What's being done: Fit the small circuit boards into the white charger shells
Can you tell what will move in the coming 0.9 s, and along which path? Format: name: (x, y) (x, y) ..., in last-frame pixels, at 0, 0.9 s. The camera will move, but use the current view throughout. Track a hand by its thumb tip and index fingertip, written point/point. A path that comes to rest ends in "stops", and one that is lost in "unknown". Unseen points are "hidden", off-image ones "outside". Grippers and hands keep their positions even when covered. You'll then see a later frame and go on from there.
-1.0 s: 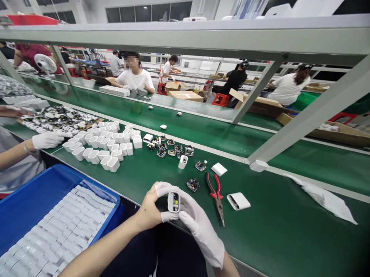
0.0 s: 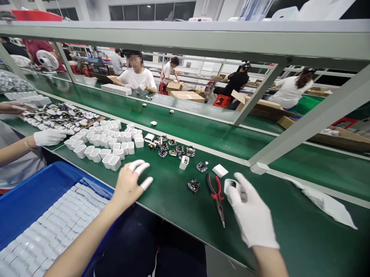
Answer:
left hand: (149, 177)/(148, 165) (136, 169)/(139, 163)
right hand: (227, 184)/(233, 176) (224, 183)/(224, 175)

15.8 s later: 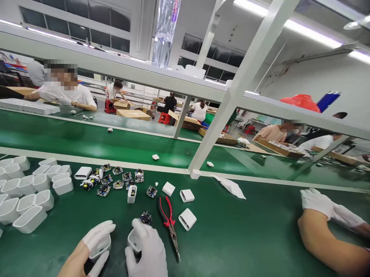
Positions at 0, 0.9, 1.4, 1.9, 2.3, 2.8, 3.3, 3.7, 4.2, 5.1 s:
white charger shell: (101, 246) (101, 243) (104, 239) (108, 236) (107, 240) (106, 240) (107, 261) (105, 267) (99, 272) (108, 274)
empty white charger shell: (135, 240) (132, 244) (132, 244) (132, 244) (132, 244) (127, 242) (124, 216) stops
small circuit board with white cover: (210, 164) hidden hidden hidden (163, 192) (126, 267) (132, 256) (135, 264) outside (132, 267)
left hand: (103, 249)/(110, 228) (100, 246)/(105, 221) unknown
right hand: (130, 252)/(133, 220) (148, 159)/(149, 151) unknown

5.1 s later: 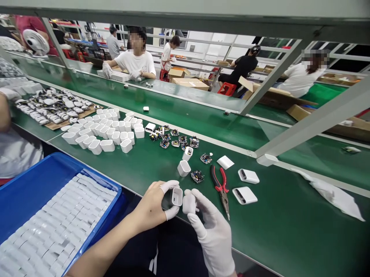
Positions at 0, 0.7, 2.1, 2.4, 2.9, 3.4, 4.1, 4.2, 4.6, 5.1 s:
white charger shell: (177, 196) (176, 198) (176, 199) (176, 198) (176, 198) (176, 198) (176, 198) (176, 199) (177, 199) (181, 212)
small circuit board with white cover: (189, 203) (180, 198) (183, 199) (182, 198) (181, 198) (181, 198) (180, 199) (180, 199) (180, 200) (186, 212)
left hand: (175, 205)/(179, 183) (175, 210)/(179, 179) (176, 209)/(180, 179) (176, 209)/(180, 178) (174, 209)/(180, 178) (175, 210)/(180, 179) (173, 209)/(180, 180) (173, 209)/(179, 181) (174, 209)/(179, 181) (178, 215)/(182, 192)
right hand: (189, 210)/(193, 191) (180, 202)/(184, 184) (182, 204)/(187, 186) (181, 203)/(185, 185) (179, 203)/(184, 185) (180, 202)/(185, 186) (180, 204)/(179, 185) (180, 204)/(179, 186) (178, 204)/(178, 187) (181, 217)/(183, 189)

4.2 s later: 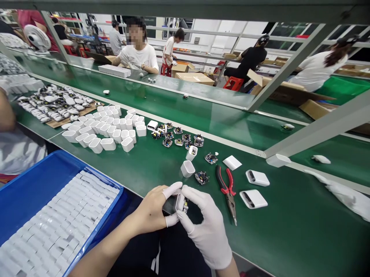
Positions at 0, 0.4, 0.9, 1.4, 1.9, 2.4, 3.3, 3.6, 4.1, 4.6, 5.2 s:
white charger shell: (179, 202) (179, 203) (184, 218) (187, 227) (188, 231) (186, 233) (189, 229) (188, 224) (188, 225) (189, 241) (189, 235)
small circuit board with white cover: (183, 203) (184, 204) (189, 218) (191, 228) (192, 227) (192, 226) (194, 225) (192, 221) (192, 223) hidden hidden
left hand: (175, 213)/(182, 183) (176, 213)/(182, 184) (181, 220)/(186, 197) (185, 233)/(190, 211) (187, 240)/(189, 211) (187, 241)/(193, 214) (187, 236)/(195, 213) (186, 234)/(192, 207) (186, 235)/(193, 210) (190, 248)/(202, 227) (189, 244)/(197, 222)
right hand: (183, 208)/(183, 189) (181, 208)/(181, 190) (184, 224)/(186, 192) (184, 232)/(186, 200) (185, 226)/(181, 208) (190, 217)/(181, 200) (185, 218)/(179, 202) (189, 219)/(181, 198) (188, 221)/(186, 196) (190, 222)/(184, 200) (188, 222)/(182, 204)

